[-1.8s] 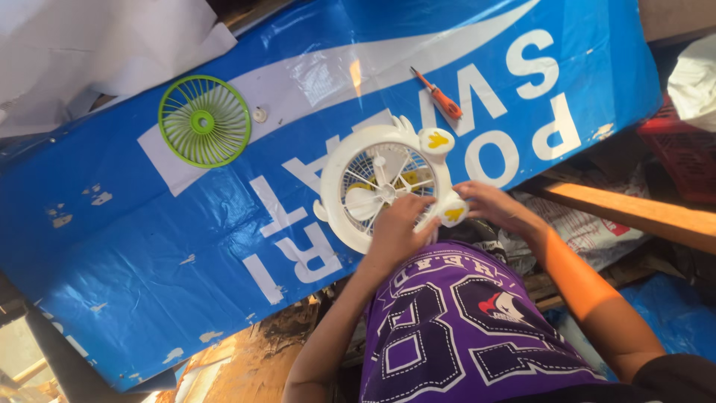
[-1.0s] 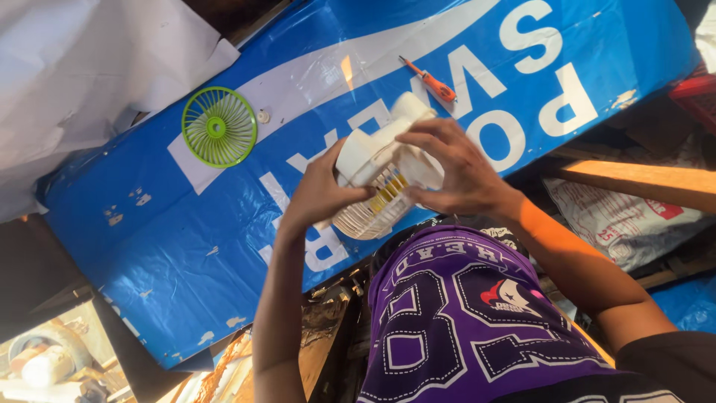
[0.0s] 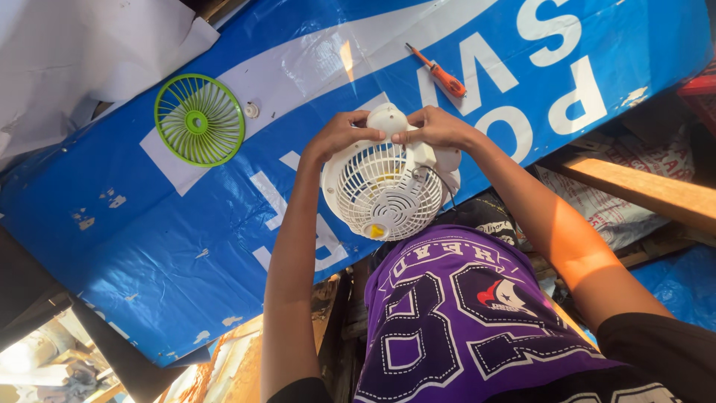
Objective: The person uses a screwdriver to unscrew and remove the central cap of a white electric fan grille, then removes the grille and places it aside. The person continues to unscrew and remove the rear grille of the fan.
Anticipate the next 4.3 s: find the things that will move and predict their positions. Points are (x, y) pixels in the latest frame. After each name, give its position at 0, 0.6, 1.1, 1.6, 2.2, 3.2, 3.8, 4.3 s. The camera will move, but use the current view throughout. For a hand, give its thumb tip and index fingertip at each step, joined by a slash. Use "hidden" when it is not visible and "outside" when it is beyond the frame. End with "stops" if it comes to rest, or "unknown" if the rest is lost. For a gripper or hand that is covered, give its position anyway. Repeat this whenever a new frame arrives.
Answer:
small white electric fan: (387, 182) (392, 177) (382, 163) (345, 162) stops
orange-handled screwdriver: (439, 73) (447, 77) (472, 101) (451, 146) (424, 151) (414, 158) hidden hidden
left hand: (381, 139)/(379, 122) (380, 132)/(365, 112) (403, 185)/(379, 153) (390, 172)/(385, 143) (402, 165)/(405, 145) stops
right hand: (396, 143)/(404, 139) (457, 89)/(475, 69) (484, 99)/(488, 94) (455, 151)/(456, 138) (423, 155)/(434, 152) (415, 166)/(420, 153) (426, 168)/(417, 152) (426, 165)/(430, 155)

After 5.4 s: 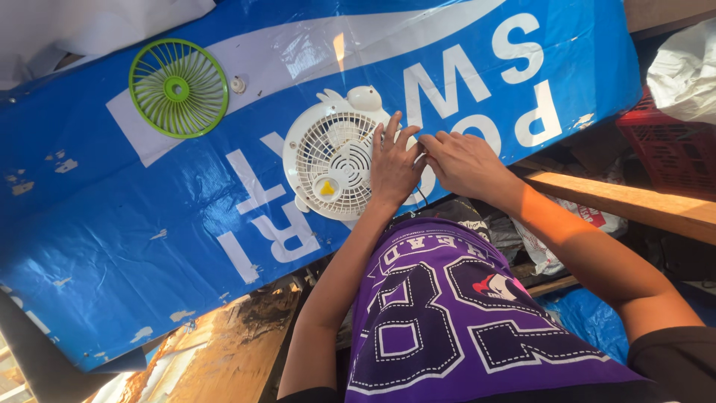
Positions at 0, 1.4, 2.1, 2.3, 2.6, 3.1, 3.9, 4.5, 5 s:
left hand: (428, 158)/(424, 150) (388, 152)/(400, 128) (387, 154)/(398, 132) (405, 154)/(408, 131) (429, 152)/(429, 137) (428, 157)/(426, 142) (395, 158)/(393, 123) stops
right hand: (424, 156)/(424, 142) (419, 144)/(424, 132) (424, 148)/(435, 143) (427, 153)/(425, 135) (429, 152)/(442, 145) (425, 149)/(426, 136) (421, 155)/(428, 147) (421, 147)/(434, 139) (425, 147)/(434, 145)

